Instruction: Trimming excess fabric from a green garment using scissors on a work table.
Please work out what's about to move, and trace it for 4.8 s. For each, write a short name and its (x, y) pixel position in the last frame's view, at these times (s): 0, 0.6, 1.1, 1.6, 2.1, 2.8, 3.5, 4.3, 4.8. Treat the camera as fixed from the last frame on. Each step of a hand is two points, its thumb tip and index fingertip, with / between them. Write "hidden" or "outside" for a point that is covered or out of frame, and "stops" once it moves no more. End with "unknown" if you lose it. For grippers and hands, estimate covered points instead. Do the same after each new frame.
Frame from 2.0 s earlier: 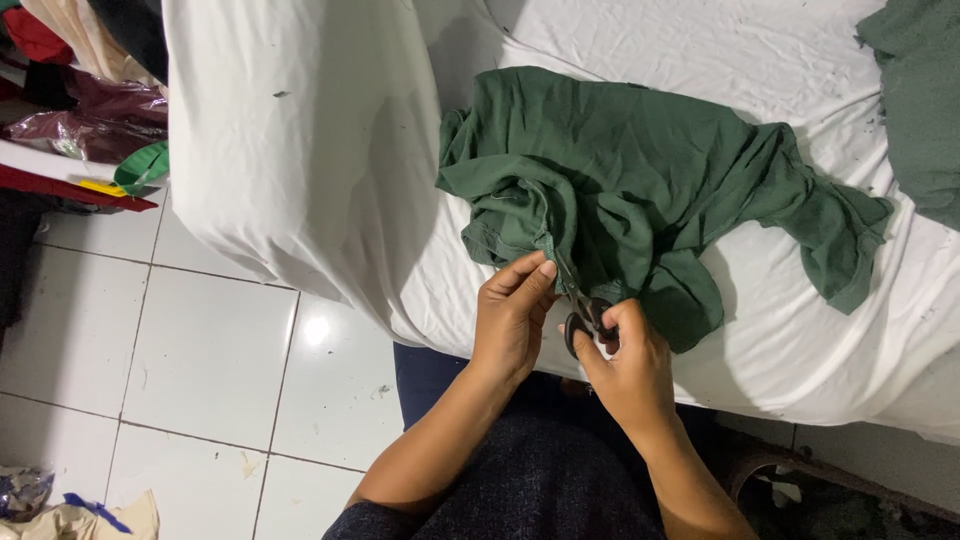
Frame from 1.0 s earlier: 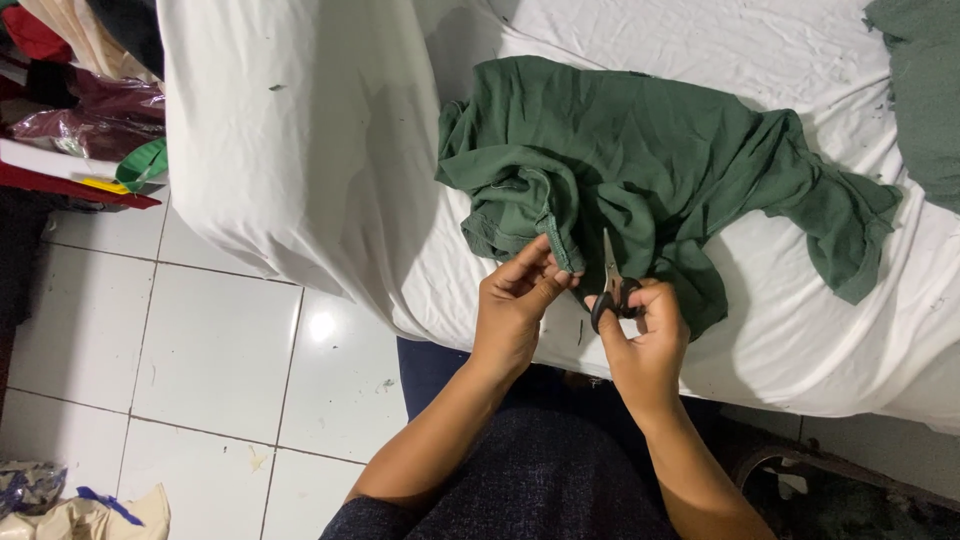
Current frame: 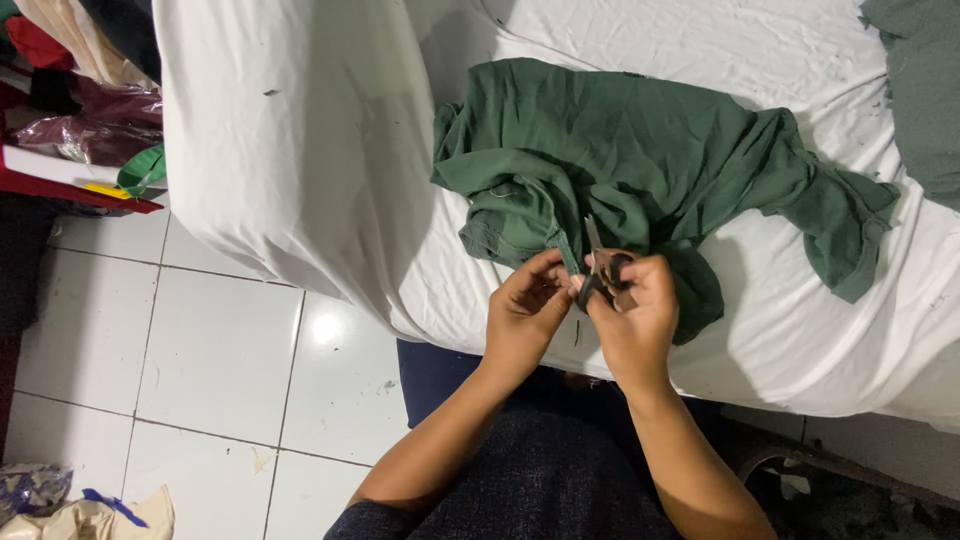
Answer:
black-handled scissors: (600, 262) (628, 229) (622, 230) (652, 218) (610, 260) (625, 285) (605, 272) (631, 266) (544, 291)
left hand: (575, 289)/(562, 252) (543, 232)/(540, 224) (535, 239)/(525, 237) (480, 221)/(482, 213) (481, 219)/(479, 200) (477, 219)/(477, 200) (431, 231)/(430, 222) (432, 229)/(431, 219) (510, 280)/(483, 251)
right hand: (571, 279)/(611, 279) (593, 248)/(618, 242) (594, 244)/(618, 238) (633, 230)/(622, 233) (577, 259)/(619, 244) (604, 305)/(613, 303) (581, 265)/(627, 259) (587, 261)/(633, 245) (520, 294)/(561, 261)

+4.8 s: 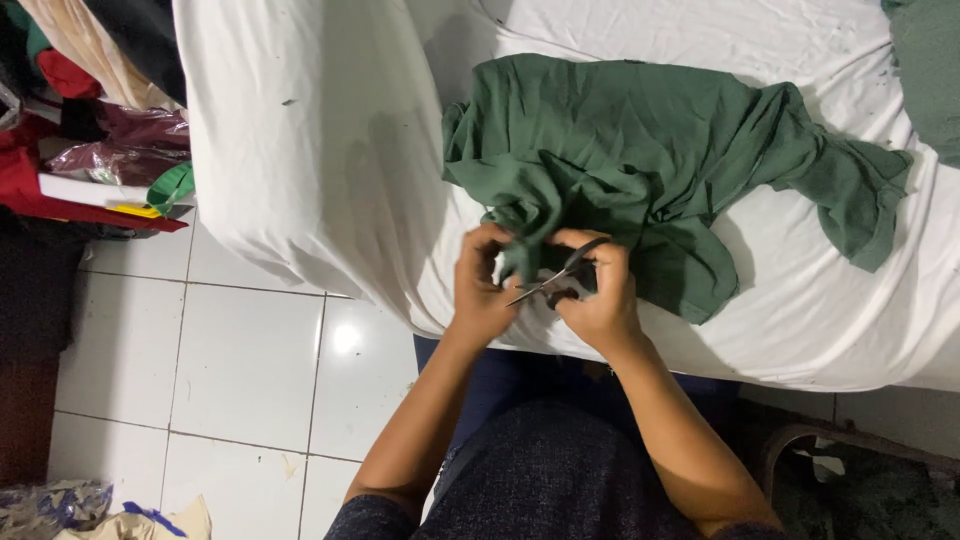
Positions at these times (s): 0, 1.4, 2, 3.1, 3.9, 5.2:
black-handled scissors: (561, 274) (599, 275) (594, 264) (616, 244) (625, 264) (598, 312)
left hand: (527, 265)/(499, 239) (508, 266)/(509, 242) (529, 270)/(504, 226) (541, 261)/(541, 242) (555, 283)/(544, 288) (544, 271)/(521, 262)
right hand: (538, 279)/(576, 243) (555, 275)/(593, 249) (590, 299)/(634, 264) (596, 266)/(635, 245) (603, 283)/(625, 272) (600, 335)/(632, 321)

